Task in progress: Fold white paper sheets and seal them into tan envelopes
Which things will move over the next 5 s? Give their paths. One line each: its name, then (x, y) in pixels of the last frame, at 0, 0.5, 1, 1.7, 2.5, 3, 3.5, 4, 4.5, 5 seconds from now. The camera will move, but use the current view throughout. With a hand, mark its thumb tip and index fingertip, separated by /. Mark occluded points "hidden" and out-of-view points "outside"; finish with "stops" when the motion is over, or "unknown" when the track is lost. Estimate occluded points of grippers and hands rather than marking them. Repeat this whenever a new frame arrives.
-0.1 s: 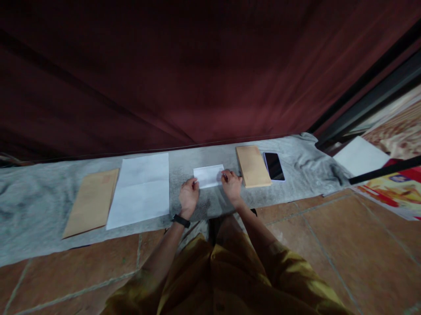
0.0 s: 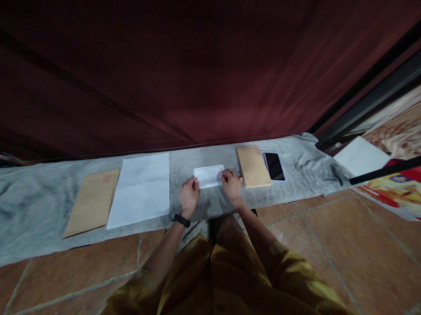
left hand: (197, 184)/(196, 180) (197, 183)/(196, 179) (197, 182)/(195, 178) (197, 182)/(196, 178) (207, 189)/(208, 181) (215, 198)/(214, 186) (216, 198)/(215, 186) (214, 198)/(213, 187) (213, 199)/(211, 186) (208, 201)/(199, 187)
right hand: (224, 177)/(222, 174) (223, 176)/(222, 173) (223, 177)/(222, 173) (223, 178)/(222, 172) (222, 177)/(222, 172) (222, 178)/(222, 172) (222, 178)/(222, 172) (212, 186)/(208, 179) (210, 186)/(209, 176) (212, 185)/(211, 174)

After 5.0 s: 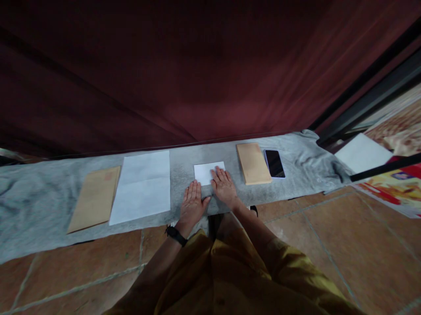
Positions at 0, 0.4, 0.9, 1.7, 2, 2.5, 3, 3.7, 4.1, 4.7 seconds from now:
left hand: (208, 198)/(199, 184) (207, 187)/(204, 174) (209, 179)/(203, 168) (210, 180)/(203, 168) (205, 180)/(203, 169) (209, 180)/(204, 169) (200, 182)/(196, 171) (209, 197)/(201, 184) (212, 197)/(208, 184) (213, 195)/(212, 182)

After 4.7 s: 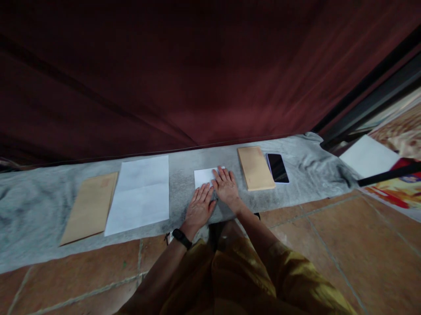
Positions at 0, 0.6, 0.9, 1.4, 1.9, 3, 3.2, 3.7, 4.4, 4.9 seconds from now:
small folded white paper: (210, 179) (210, 179) (210, 178) (210, 178) (210, 178) (210, 178) (210, 178) (209, 179) (209, 177) (211, 188)
left hand: (214, 202)/(213, 189) (214, 202)/(213, 189) (215, 202)/(214, 189) (214, 202)/(214, 189) (211, 204)/(204, 189) (211, 185)/(208, 173) (208, 184)/(201, 173) (198, 182)/(194, 173) (200, 178)/(200, 180) (217, 197)/(219, 196)
right hand: (213, 182)/(214, 171) (220, 182)/(221, 172) (227, 182)/(227, 172) (215, 194)/(212, 184) (217, 195)/(216, 184) (216, 183)/(215, 173) (217, 182)/(218, 172) (217, 182)/(218, 172) (218, 181)/(219, 172) (224, 185)/(215, 183)

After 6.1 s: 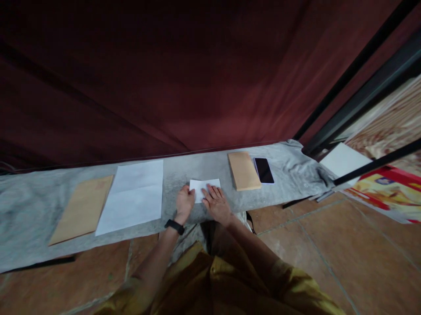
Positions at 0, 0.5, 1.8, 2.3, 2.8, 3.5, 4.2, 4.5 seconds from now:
left hand: (194, 191)/(194, 192) (192, 193)/(189, 188) (210, 199)/(209, 187) (210, 200)/(210, 186) (209, 199)/(210, 186) (203, 197)/(197, 185) stops
right hand: (204, 201)/(202, 190) (210, 199)/(210, 188) (218, 199)/(219, 188) (211, 195)/(210, 185) (210, 194)/(210, 184) (212, 193)/(213, 183) (219, 201)/(225, 189) (233, 212)/(234, 205)

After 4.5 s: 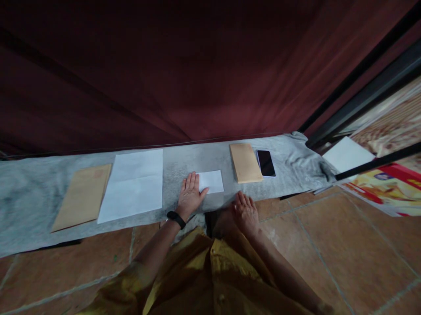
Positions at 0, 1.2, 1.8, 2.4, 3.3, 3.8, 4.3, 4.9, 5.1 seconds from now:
left hand: (206, 189)/(197, 176) (195, 191)/(190, 178) (209, 204)/(206, 189) (204, 208)/(199, 191) (211, 191)/(208, 180) (208, 188)/(204, 176) (204, 189)/(198, 176) stops
right hand: (233, 204)/(234, 196) (211, 187)/(213, 176) (215, 187)/(216, 176) (224, 190)/(223, 178) (212, 187)/(212, 177) (213, 184)/(213, 175) (213, 184)/(216, 173) (219, 186)/(222, 175) (222, 186)/(222, 177)

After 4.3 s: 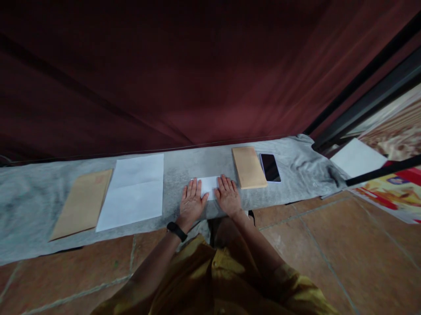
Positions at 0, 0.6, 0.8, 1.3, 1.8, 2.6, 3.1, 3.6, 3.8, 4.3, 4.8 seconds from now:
left hand: (206, 195)/(200, 181) (207, 196)/(198, 181) (207, 196)/(198, 181) (207, 196)/(198, 182) (207, 196)/(197, 183) (205, 190)/(206, 186) (199, 186)/(198, 180) unknown
right hand: (215, 190)/(218, 178) (222, 191)/(224, 180) (224, 192)/(225, 183) (224, 190)/(225, 189) (222, 189)/(221, 190) (210, 202)/(206, 195) (219, 195)/(215, 187) (214, 195)/(212, 187) stops

